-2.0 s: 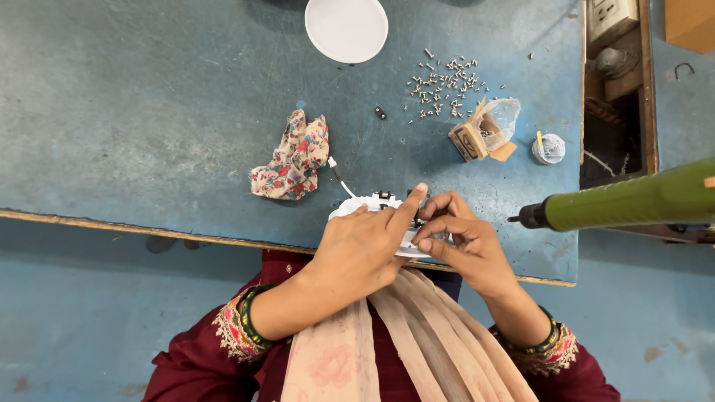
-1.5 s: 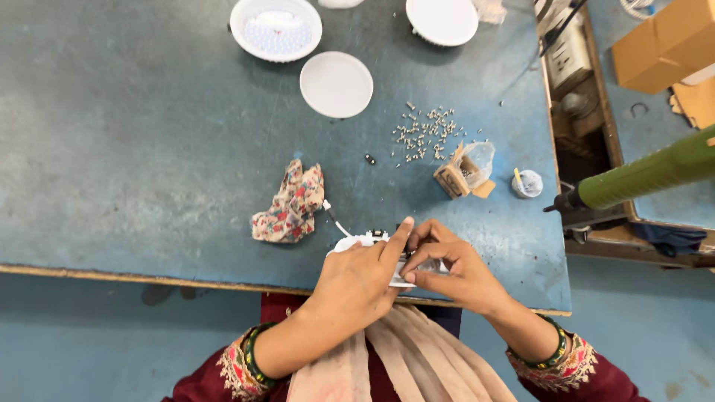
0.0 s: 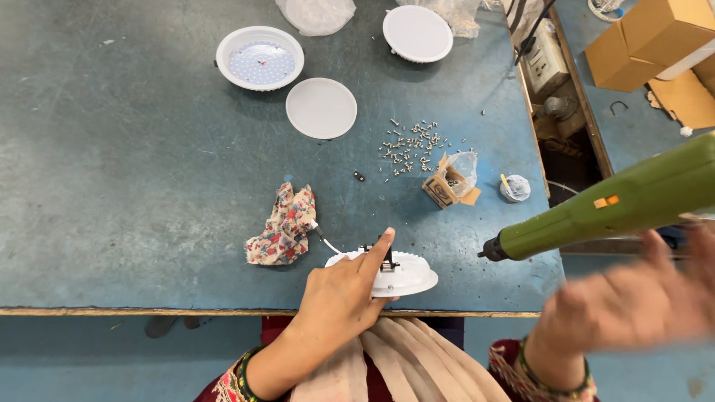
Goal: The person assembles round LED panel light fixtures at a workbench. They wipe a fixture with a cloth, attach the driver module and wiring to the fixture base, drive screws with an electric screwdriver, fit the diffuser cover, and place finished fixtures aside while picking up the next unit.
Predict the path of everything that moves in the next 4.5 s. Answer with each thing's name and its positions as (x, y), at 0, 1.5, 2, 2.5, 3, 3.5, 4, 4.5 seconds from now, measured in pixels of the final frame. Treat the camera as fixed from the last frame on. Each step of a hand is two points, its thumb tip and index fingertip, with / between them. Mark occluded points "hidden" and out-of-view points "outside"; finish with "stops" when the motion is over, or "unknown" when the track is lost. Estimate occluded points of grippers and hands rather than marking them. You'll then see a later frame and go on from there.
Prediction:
white round light fixture with cover: (383, 274) (382, 270) (385, 269) (391, 269) (377, 256) (357, 246) (330, 118) (347, 39)
green electric screwdriver: (609, 204) (529, 284) (524, 295) (584, 303) (614, 227) (585, 213) (657, 147) (657, 147)
left hand: (390, 294)/(387, 229) (398, 291)/(396, 223) (409, 288)/(406, 220) (417, 289)/(421, 228) (381, 281)/(403, 265) (342, 274)/(362, 262) (287, 119)/(299, 116) (338, 2)/(288, 12)
right hand: (580, 268)/(647, 270) (570, 309)/(538, 256) (525, 309)/(526, 266) (537, 283)/(541, 256) (559, 234)/(561, 204) (564, 215)/(568, 185) (455, 254)/(452, 244) (424, 271)/(427, 267)

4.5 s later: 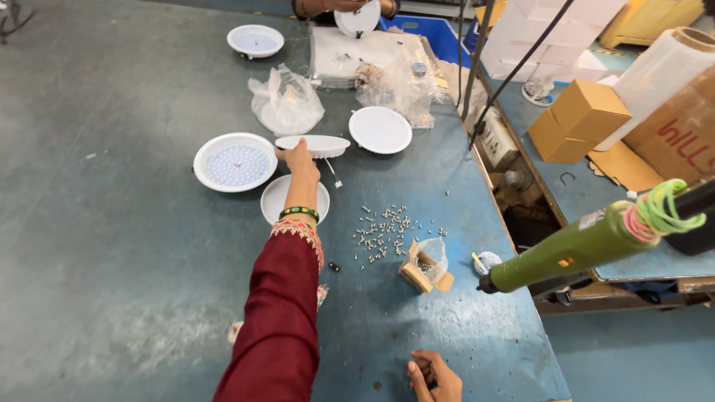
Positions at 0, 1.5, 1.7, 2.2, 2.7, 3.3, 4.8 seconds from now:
round light fixture with LED board: (236, 162) (260, 180) (295, 278) (366, 358) stops
floral cloth: (321, 295) (321, 295) (321, 295) (321, 295) (241, 323) (281, 394) (330, 354)
left hand: (302, 118)/(258, 125) (230, 173)/(237, 171) (265, 235)/(277, 232) (309, 306)/(307, 280) (239, 312)/(256, 297) (257, 359)/(290, 341) (302, 332)/(351, 295)
right hand: (412, 362)/(415, 356) (406, 362)/(406, 356) (419, 358)/(416, 349) (450, 358)/(439, 345) (453, 328)/(389, 302) outside/(296, 384) (394, 395)/(405, 330)

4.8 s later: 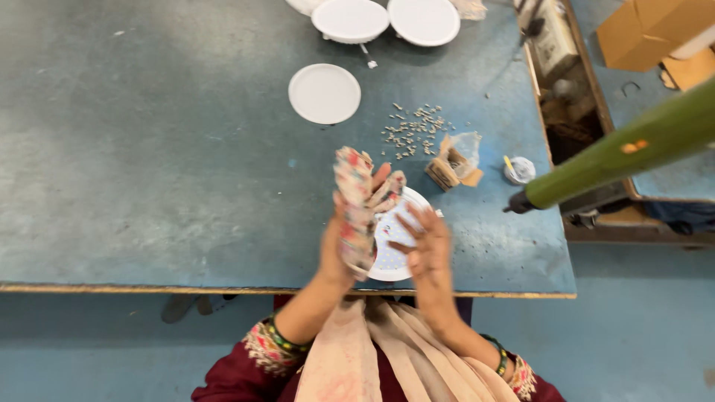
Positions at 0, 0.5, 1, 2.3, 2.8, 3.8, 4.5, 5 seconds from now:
floral cloth: (360, 207) (484, 210) (504, 233) (440, 208) (395, 160) (344, 175) (255, 208) (265, 219)
white round diffuser cover: (324, 94) (324, 94) (324, 94) (324, 94) (324, 94) (324, 94) (324, 92) (325, 62)
left hand: (333, 195)/(379, 172) (355, 217)/(393, 173) (385, 226)/(419, 191) (436, 280)/(438, 211) (409, 274)/(391, 191) (336, 202)/(348, 184) (273, 223)/(257, 210) (277, 224)/(269, 213)
right hand: (414, 256)/(428, 209) (465, 211)/(436, 190) (459, 220)/(439, 205) (451, 239)/(437, 183) (394, 292)/(377, 224) (358, 285)/(354, 236) (339, 81)/(362, 89) (333, 41)/(333, 15)

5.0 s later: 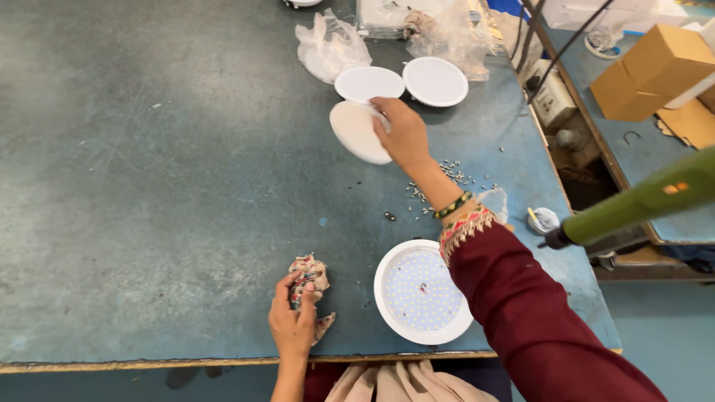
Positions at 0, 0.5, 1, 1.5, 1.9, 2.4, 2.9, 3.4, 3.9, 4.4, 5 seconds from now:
floral cloth: (308, 287) (301, 288) (383, 223) (408, 279) (364, 310) (389, 267) (391, 279) (323, 231) (324, 240) stops
white round diffuser cover: (361, 132) (391, 152) (418, 230) (411, 240) (409, 261) (439, 234) (438, 237) (547, 318) (487, 313) (449, 297) (434, 292)
left hand: (309, 286)/(300, 274) (295, 282)/(276, 271) (391, 245)/(389, 225) (431, 281)/(444, 272) (405, 296)/(414, 277) (394, 276)/(415, 258) (399, 283)/(419, 266) (350, 238)/(343, 218) (422, 318)/(425, 291) (415, 313)/(401, 261) (432, 320)/(388, 264)
right hand: (368, 113)/(369, 91) (417, 119)/(417, 118) (457, 216)/(443, 205) (464, 220)/(442, 208) (406, 270)/(408, 238) (466, 218)/(461, 215) (473, 231)/(468, 222) (560, 325)/(560, 314) (537, 305)/(528, 301) (515, 303)/(467, 271) (493, 292)/(467, 266)

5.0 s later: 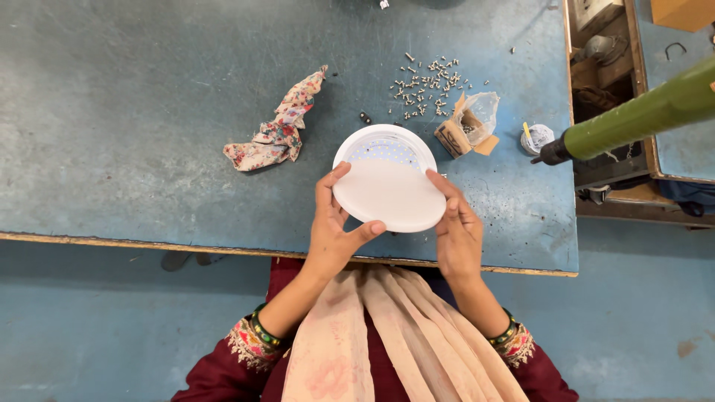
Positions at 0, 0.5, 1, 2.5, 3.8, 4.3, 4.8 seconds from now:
round light fixture with LED board: (384, 159) (384, 159) (384, 159) (384, 159) (384, 159) (384, 159) (385, 182)
white round diffuser cover: (390, 197) (386, 181) (386, 171) (393, 167) (394, 167) (384, 175) (383, 182)
left hand: (379, 223)/(347, 164) (357, 194)/(355, 167) (351, 193)/(347, 177) (397, 193)/(409, 158) (394, 181)/(406, 164) (343, 162)/(332, 126) (349, 175)/(341, 153)
right hand: (452, 202)/(436, 176) (416, 214)/(422, 161) (416, 209)/(431, 149) unknown

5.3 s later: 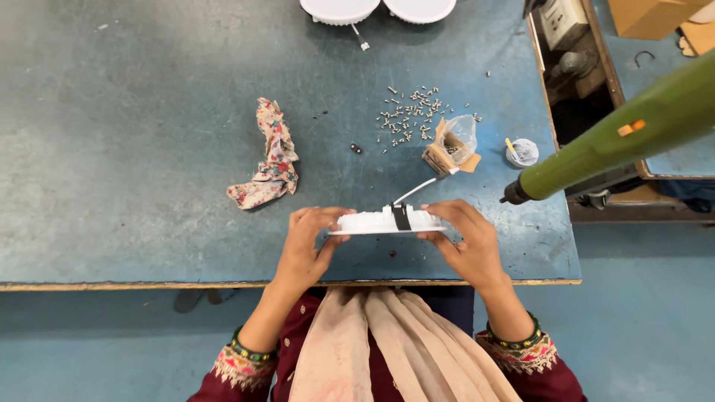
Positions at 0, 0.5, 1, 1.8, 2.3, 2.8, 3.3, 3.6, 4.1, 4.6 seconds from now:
round light fixture with LED board: (387, 221) (400, 221) (415, 222) (408, 233) (408, 243) (406, 248) (393, 251) stops
left hand: (344, 236)/(334, 227) (400, 243)/(397, 210) (417, 233)/(430, 208) (411, 245)/(425, 222) (408, 256)/(418, 223) (400, 261)/(411, 231) (395, 270)/(398, 236) (393, 269)/(398, 235) (387, 262)/(397, 236) (395, 263)/(398, 234)
right hand: (421, 234)/(426, 208) (422, 234)/(431, 209) (431, 234)/(444, 213) (430, 252)/(446, 222) (413, 260)/(427, 225) (423, 250)/(423, 235) (408, 258)/(413, 239) (407, 260)/(412, 239) (408, 259)/(412, 239) (411, 256)/(414, 235)

